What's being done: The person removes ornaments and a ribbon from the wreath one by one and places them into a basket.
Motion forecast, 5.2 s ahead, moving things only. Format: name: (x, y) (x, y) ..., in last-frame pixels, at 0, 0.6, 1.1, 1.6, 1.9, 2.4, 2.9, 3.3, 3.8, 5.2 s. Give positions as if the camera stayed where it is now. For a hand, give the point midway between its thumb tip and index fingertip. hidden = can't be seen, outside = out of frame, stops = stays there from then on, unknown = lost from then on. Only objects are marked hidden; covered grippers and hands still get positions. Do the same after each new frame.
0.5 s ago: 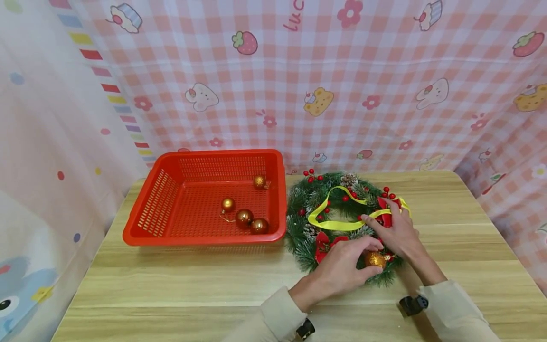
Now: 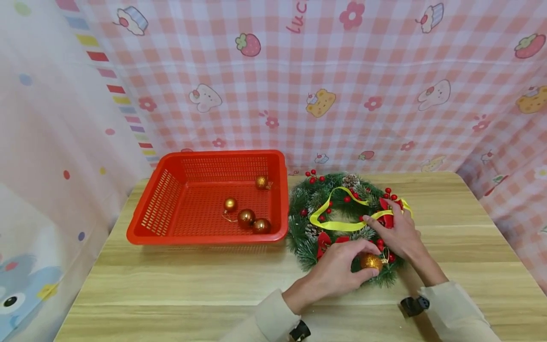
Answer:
gold glitter ball ornament: (370, 262) (353, 253) (318, 234) (266, 213) (242, 209) (232, 208) (214, 216) (200, 223) (181, 233) (181, 233)
left hand: (373, 258) (353, 247) (319, 228) (269, 210) (245, 206) (235, 203) (228, 201) (236, 201) (290, 212) (326, 220)

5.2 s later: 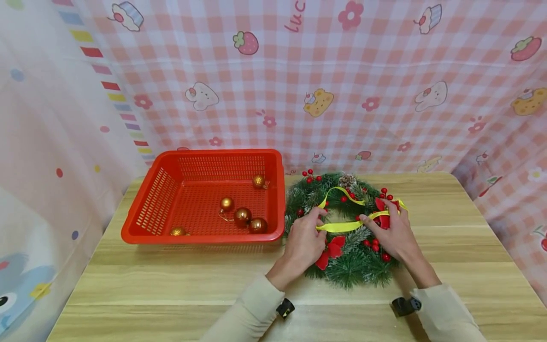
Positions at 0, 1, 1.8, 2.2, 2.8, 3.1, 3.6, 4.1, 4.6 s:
yellow ribbon: (338, 227) (334, 212) (306, 195) (282, 190) (231, 189) (214, 192) (179, 203) (189, 211) hidden
left hand: (323, 219) (307, 206) (256, 188) (229, 178) (177, 175) (154, 174) (125, 175) (154, 181) unknown

